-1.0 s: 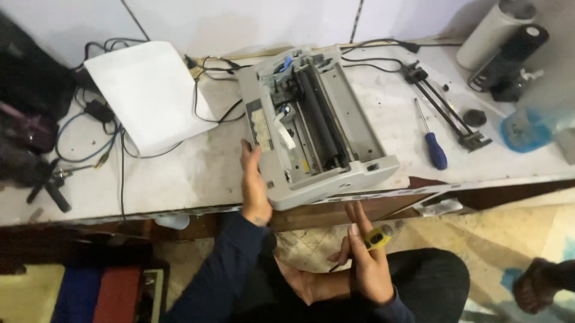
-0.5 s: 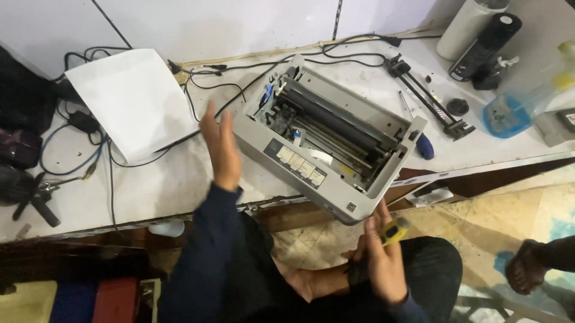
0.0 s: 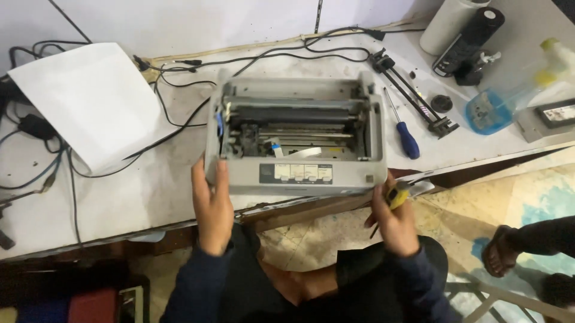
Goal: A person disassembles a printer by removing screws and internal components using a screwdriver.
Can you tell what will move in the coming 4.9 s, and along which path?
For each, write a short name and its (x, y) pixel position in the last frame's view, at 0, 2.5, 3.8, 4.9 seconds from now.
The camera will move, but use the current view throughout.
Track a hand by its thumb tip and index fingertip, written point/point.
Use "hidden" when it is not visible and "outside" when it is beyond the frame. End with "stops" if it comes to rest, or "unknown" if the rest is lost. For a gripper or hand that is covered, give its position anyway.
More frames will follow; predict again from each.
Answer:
yellow-handled screwdriver: (394, 197) (400, 146) (394, 123) (388, 115)
left hand: (223, 161)/(215, 147) (216, 233)/(209, 214) (372, 144)/(384, 133) (377, 141)/(372, 136)
right hand: (375, 189)/(380, 166) (418, 117)/(412, 130) (410, 108)/(409, 76) (386, 104)/(403, 66)

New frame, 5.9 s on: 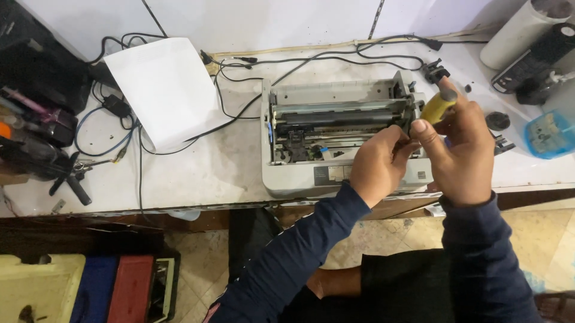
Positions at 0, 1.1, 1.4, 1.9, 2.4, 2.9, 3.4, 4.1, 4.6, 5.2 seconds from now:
yellow-handled screwdriver: (435, 109) (426, 106) (430, 111) (439, 103) (493, 89) outside (441, 149) (432, 150) (467, 112) outside
left hand: (415, 143)/(405, 150) (408, 142)/(402, 146) (404, 142)/(409, 141) (387, 141)/(380, 111) (391, 143)/(399, 117) (415, 149)/(419, 147) (416, 155)/(417, 157) (420, 157)/(417, 160) (430, 158)/(414, 159) (426, 162)/(420, 158)
right hand: (417, 124)/(446, 82) (414, 124)/(417, 117) (403, 129)/(412, 108) (431, 121)/(436, 99) (476, 105)/(490, 74) (547, 108)/(562, 80) (416, 155)/(429, 161) (423, 159)/(436, 167) (461, 128)/(471, 130) (541, 108)/(558, 103)

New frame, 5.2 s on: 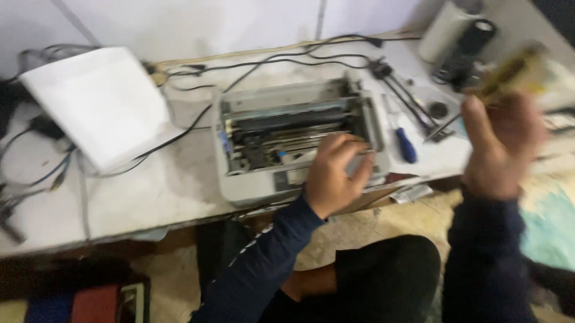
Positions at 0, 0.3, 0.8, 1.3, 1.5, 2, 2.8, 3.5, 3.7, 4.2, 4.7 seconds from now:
yellow-handled screwdriver: (499, 83) (400, 142) (267, 140) (304, 152) (319, 165) (306, 181) (227, 139) (245, 148) (249, 144) (267, 148) (259, 150)
left hand: (370, 159)/(365, 155) (343, 226)/(354, 213) (191, 216)/(211, 216) (222, 194)/(203, 163) (219, 189)/(198, 160) (208, 174)/(196, 158) (223, 195)/(199, 164) (245, 165)/(250, 146) (247, 162)/(247, 153) (251, 163)/(255, 147) (253, 164)/(255, 153)
right hand: (461, 100)/(473, 94) (368, 148)/(407, 112) (261, 157)/(271, 105) (287, 152)/(282, 147) (311, 180)/(293, 162) (310, 199)/(292, 174) (216, 161)/(229, 124) (254, 135)/(230, 108) (234, 153)/(235, 99) (258, 135)/(249, 95) (248, 138)/(236, 101)

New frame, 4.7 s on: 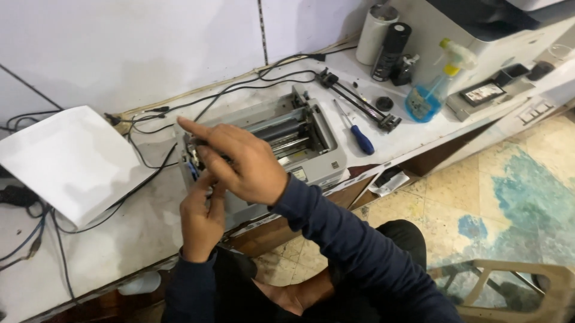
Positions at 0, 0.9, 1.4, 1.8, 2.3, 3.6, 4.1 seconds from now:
yellow-handled screwdriver: (211, 161) (202, 156) (202, 149) (193, 150) (197, 150) (237, 109) (257, 130)
right hand: (199, 154)/(182, 125) (177, 166)/(172, 127) (184, 169)/(193, 108) (189, 170)/(194, 114) (199, 173)/(203, 138) (228, 135)/(224, 100) (245, 152)/(241, 133)

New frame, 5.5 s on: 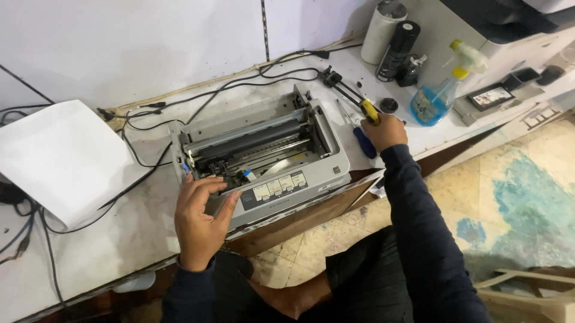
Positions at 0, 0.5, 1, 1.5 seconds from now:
yellow-handled screwdriver: (369, 110) (380, 122) (360, 126) (341, 132)
left hand: (237, 193)/(226, 188) (255, 207)/(231, 180) (209, 235)/(185, 202) (156, 269)/(155, 257)
right hand: (362, 121)/(372, 125) (379, 137)/(389, 127) (372, 134)/(375, 130) (336, 149)/(333, 148)

